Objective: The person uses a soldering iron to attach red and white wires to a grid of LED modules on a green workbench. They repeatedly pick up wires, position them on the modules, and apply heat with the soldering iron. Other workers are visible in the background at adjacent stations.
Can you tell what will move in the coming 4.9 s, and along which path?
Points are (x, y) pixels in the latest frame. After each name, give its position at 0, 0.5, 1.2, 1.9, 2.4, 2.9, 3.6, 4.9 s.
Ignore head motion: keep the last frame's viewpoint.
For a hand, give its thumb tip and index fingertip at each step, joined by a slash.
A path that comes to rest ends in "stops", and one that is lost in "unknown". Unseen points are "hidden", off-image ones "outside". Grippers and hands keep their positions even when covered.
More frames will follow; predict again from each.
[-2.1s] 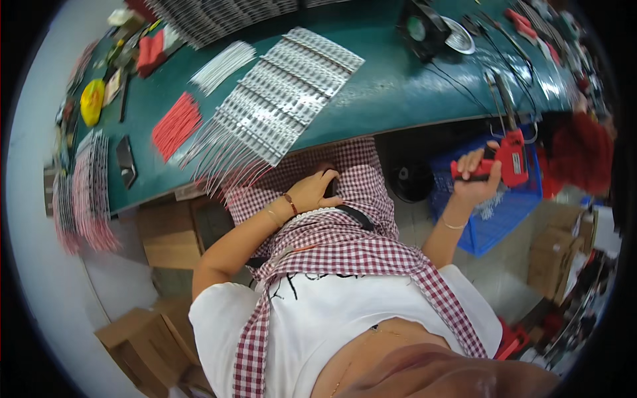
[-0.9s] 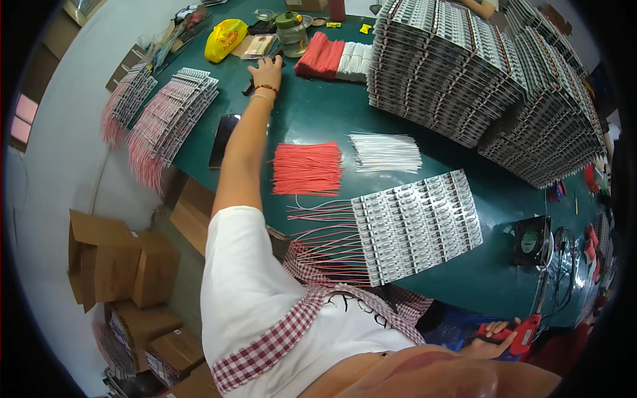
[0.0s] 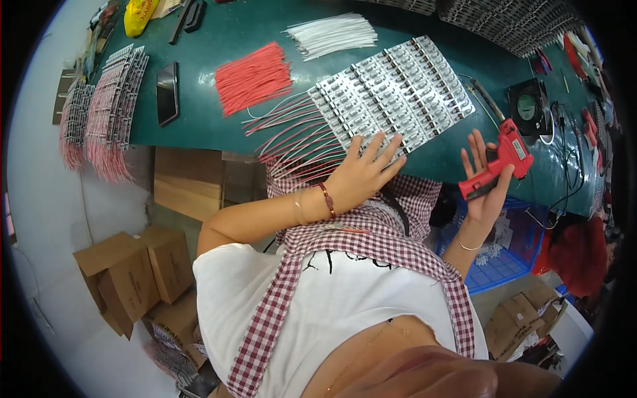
red soldering gun: (512, 151) (498, 158) (512, 162) hidden hidden (514, 170) (512, 167) (500, 163)
LED module panel with wires: (392, 102) (390, 127) (389, 126) (389, 126) (389, 126) (389, 126) (389, 126) (398, 126)
small bunch of white wires: hidden hidden (352, 23) hidden hidden (346, 45) (343, 46) (313, 61)
left hand: (383, 173)/(402, 158) (346, 68)/(349, 53) (344, 28)/(343, 28) (342, 52)/(345, 52) (349, 60)/(341, 51) (350, 38)/(346, 39) (350, 46)/(343, 46) (313, 53)/(321, 54)
right hand: (512, 164)/(490, 144) (496, 170)/(475, 149) (511, 175)/(491, 154) unknown

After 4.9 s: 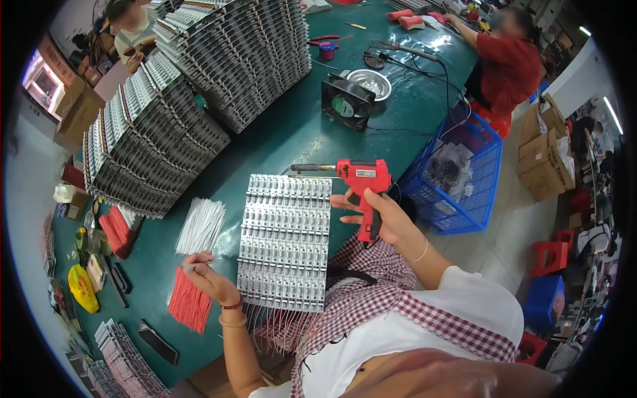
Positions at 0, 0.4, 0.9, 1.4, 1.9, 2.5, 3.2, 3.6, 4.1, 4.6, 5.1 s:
red soldering gun: (362, 176) (356, 179) (357, 178) (313, 219) (308, 230) (302, 246) (306, 240) (315, 240) (316, 248) (322, 253) (319, 256)
small bunch of white wires: (202, 265) (194, 255) (199, 257) (303, 259) (301, 265) (301, 269) (304, 265) (312, 265) (309, 273) (312, 283) (312, 284)
left hand: (197, 261)/(202, 255) (189, 255)/(193, 247) (203, 252)/(211, 248) (303, 264)/(307, 257) (303, 271)/(305, 267) (300, 273)/(301, 270) (304, 270)/(303, 266) (310, 269)/(308, 265) (306, 279)/(307, 275) (311, 288)/(312, 286) (312, 290)/(311, 286)
right hand: (367, 189)/(349, 193) (362, 193)/(342, 196) (360, 196)/(341, 197) (312, 255)/(310, 255) (308, 266)/(310, 257) (309, 271)/(301, 249) (315, 265)/(308, 246) (320, 267)/(316, 251) (322, 278)/(317, 265) (328, 291)/(326, 280) (322, 288)/(319, 275)

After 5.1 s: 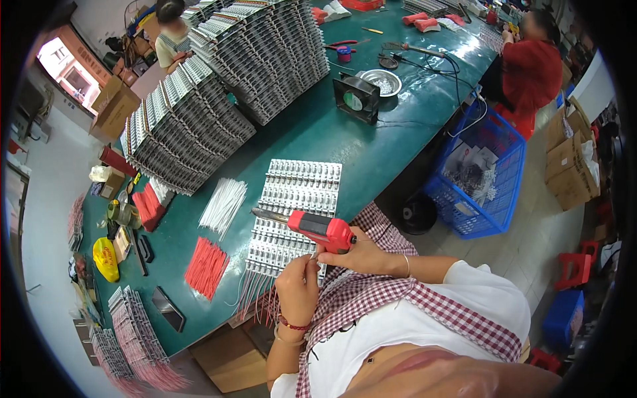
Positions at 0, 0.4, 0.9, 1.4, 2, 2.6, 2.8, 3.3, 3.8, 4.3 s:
red soldering gun: (320, 229) (322, 224) (320, 207) (320, 213) (316, 210) (325, 208) (321, 216) (323, 221) stops
small bunch of white wires: (314, 257) (315, 250) (308, 247) (309, 247) (267, 269) (233, 285) stops
left hand: (312, 262)/(312, 259) (313, 256)/(313, 253) (308, 254)/(307, 251) (308, 253)/(308, 251) (293, 259)/(292, 254) (256, 259)/(254, 246) stops
right hand: (320, 259)/(319, 247) (319, 250)/(322, 242) (316, 242)/(308, 230) (314, 246)/(315, 239) (311, 239)/(309, 226) (322, 230)/(322, 223) (321, 240)/(322, 234) (322, 247)/(323, 242) stops

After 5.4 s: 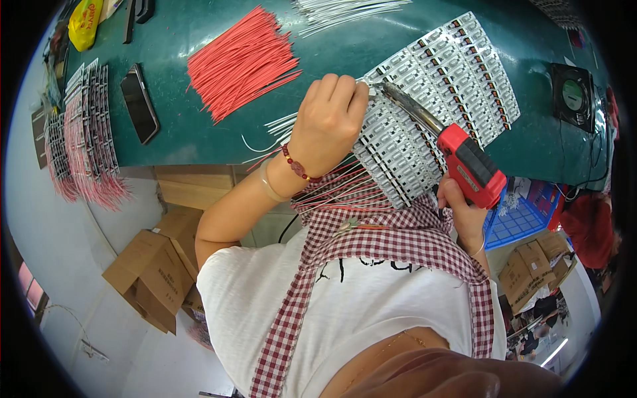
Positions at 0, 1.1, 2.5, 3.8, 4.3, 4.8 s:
red soldering gun: (468, 164) (471, 175) (477, 191) (467, 191) (556, 223) (597, 183)
small bunch of white wires: (284, 127) (288, 135) (300, 146) (301, 148) hidden hidden
left hand: (353, 105)/(365, 87) (360, 114)/(371, 95) (371, 130)/(383, 112) (370, 128)/(380, 108) (366, 128)/(377, 110) (359, 120)/(370, 110)
right hand: (441, 183)/(442, 180) (444, 191)/(444, 181) (450, 203)/(448, 201) (442, 205)/(440, 203) (543, 225)/(542, 195) (590, 172)/(587, 163)

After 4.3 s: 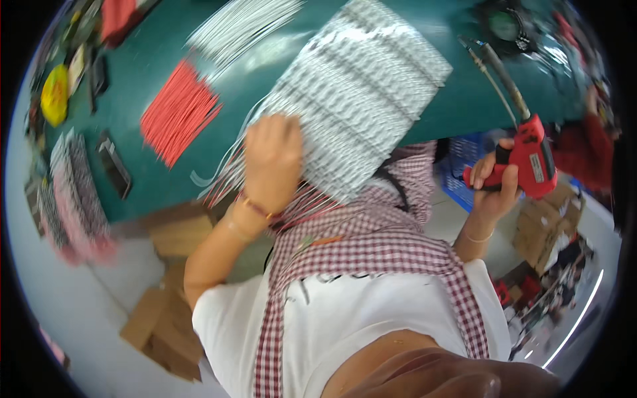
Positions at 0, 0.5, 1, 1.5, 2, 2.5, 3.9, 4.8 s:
red soldering gun: (530, 159) (568, 102) (451, 156) (428, 169) (426, 174) (432, 174) (442, 172) (433, 181)
left hand: (292, 139)/(297, 119) (285, 134)/(290, 121) (300, 142)/(309, 125) (305, 140)/(312, 125) (304, 139)/(312, 125) (303, 140)/(310, 125) (304, 139)/(309, 124) (310, 145)/(319, 130)
right hand: (514, 168)/(503, 138) (556, 94)/(550, 88) (436, 178)/(424, 157) (405, 190)/(406, 191) (404, 195)/(403, 188) (406, 197)/(405, 187) (422, 192)/(412, 190) (408, 201)/(407, 193)

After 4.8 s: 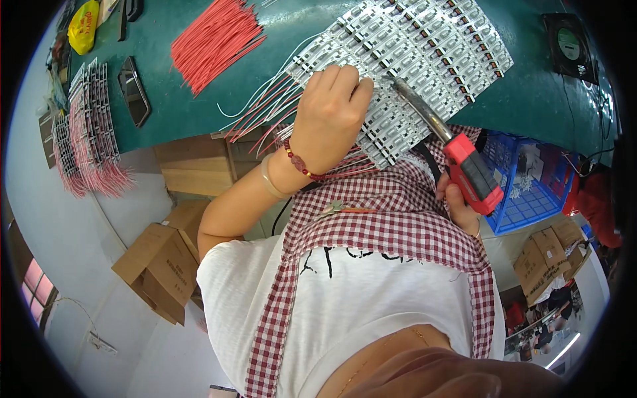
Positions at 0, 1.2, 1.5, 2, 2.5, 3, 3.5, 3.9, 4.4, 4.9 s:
red soldering gun: (471, 172) (477, 180) (474, 178) (472, 179) (479, 180) (481, 178) (483, 183) (476, 183) (478, 185) (471, 184)
small bunch of white wires: (286, 132) (292, 141) (290, 141) (291, 143) (292, 141) (291, 142) (291, 140) (297, 144) stops
left hand: (356, 97)/(369, 83) (363, 104)/(375, 92) (363, 104)/(373, 90) (365, 105)/(375, 91) (366, 104)/(374, 92) (365, 104)/(375, 91) (366, 111)/(380, 94) (370, 114)/(382, 98) (372, 111)/(382, 98) (373, 109)/(382, 97)
right hand: (441, 185)/(441, 177) (446, 191)/(445, 188) (448, 193)/(444, 186) (441, 193)/(442, 187) (446, 192)/(445, 191) (451, 195)/(445, 188) (459, 198)/(451, 191) (450, 196)/(446, 197) (449, 198)/(446, 195) (445, 196)/(445, 191)

